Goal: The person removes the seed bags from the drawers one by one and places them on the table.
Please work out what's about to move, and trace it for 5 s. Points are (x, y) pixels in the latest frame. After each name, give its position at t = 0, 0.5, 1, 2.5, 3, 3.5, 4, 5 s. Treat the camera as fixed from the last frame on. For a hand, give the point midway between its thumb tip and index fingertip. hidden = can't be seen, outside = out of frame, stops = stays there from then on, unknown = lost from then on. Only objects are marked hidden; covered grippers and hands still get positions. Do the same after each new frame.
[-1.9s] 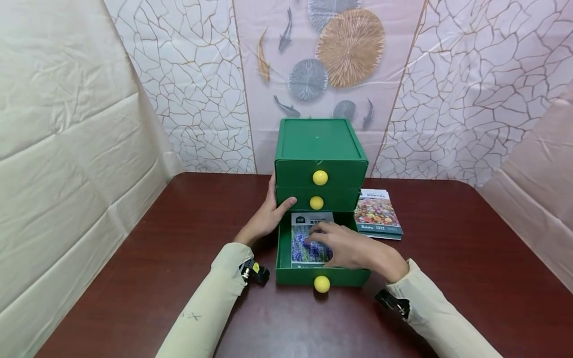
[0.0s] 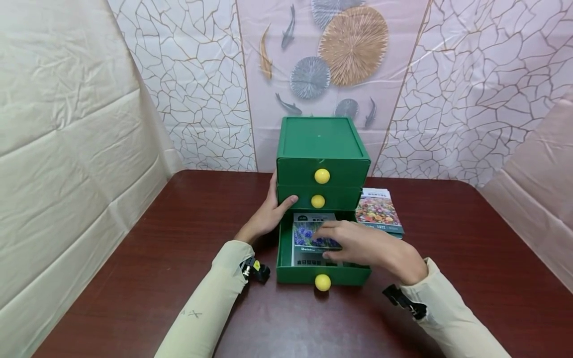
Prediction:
purple lavender seed packet: (314, 234) (310, 228) (308, 226) (313, 227) (318, 224) (329, 231) (337, 239) (365, 243)
right hand: (323, 248) (322, 238) (323, 231) (327, 230) (331, 227) (339, 236) (344, 249) (376, 254)

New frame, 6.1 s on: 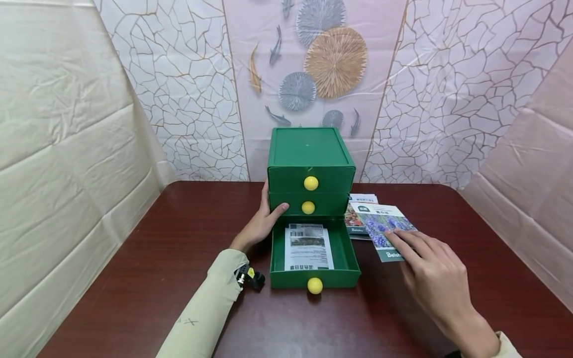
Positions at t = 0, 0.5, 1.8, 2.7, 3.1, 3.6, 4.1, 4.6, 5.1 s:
purple lavender seed packet: (388, 230) (383, 219) (365, 199) (365, 197) (363, 201) (366, 208) (365, 209) stops
right hand: (400, 240) (399, 230) (377, 201) (378, 197) (374, 208) (369, 216) (365, 223) stops

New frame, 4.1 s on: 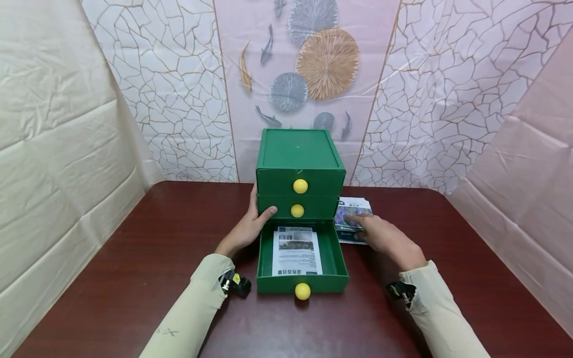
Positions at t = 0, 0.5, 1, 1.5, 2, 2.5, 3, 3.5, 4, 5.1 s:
right hand: (354, 227) (354, 231) (353, 229) (353, 226) (352, 227) (349, 225) (341, 228) (334, 235) (318, 251) (303, 271)

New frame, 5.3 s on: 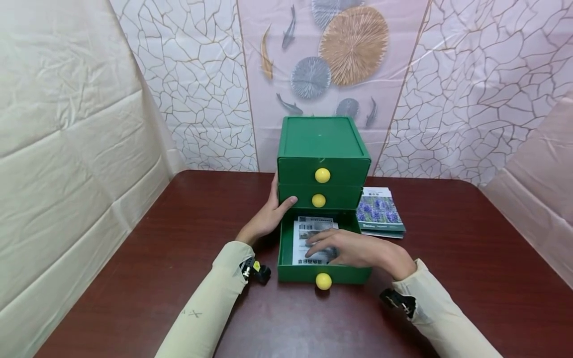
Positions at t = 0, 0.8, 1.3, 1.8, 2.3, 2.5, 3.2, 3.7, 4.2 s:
white seed packet with printed text: (314, 241) (320, 240) (320, 240) (321, 234) (320, 228) (319, 227) (322, 219) (322, 218) (325, 222)
right hand: (322, 262) (330, 259) (328, 256) (331, 247) (332, 237) (331, 235) (337, 222) (334, 222) (337, 228)

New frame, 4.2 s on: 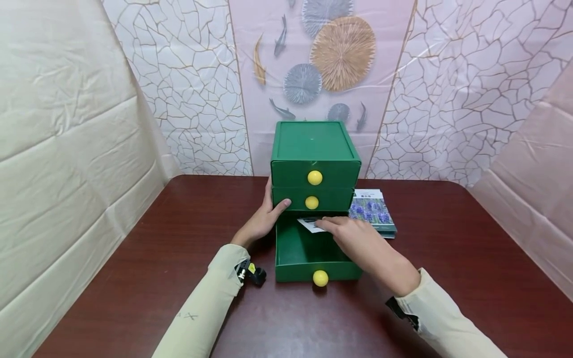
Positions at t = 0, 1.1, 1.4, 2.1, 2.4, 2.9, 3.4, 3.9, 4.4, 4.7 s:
white seed packet with printed text: (318, 224) (334, 233) (338, 237) (362, 242) (376, 238) (396, 222) (398, 212) (390, 200) (384, 193) (378, 189)
right hand: (329, 229) (346, 243) (351, 247) (375, 252) (388, 248) (404, 234) (406, 222) (397, 210) (388, 199) (383, 195)

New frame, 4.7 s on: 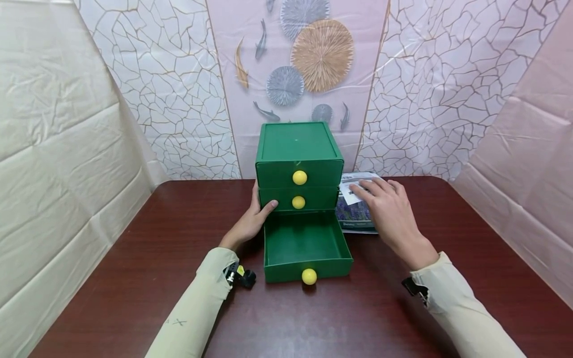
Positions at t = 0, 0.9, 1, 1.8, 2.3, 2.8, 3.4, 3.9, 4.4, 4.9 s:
white seed packet with printed text: (361, 186) (354, 190) (354, 193) (353, 200) (355, 207) stops
left hand: (273, 186) (273, 186) (273, 186) (273, 186) (273, 186) (273, 186) (274, 185) (271, 178) (270, 172) (271, 171)
right hand: (366, 192) (362, 192) (363, 193) (356, 208) (351, 215) (351, 214) (348, 213) (335, 236) (317, 272) (314, 283)

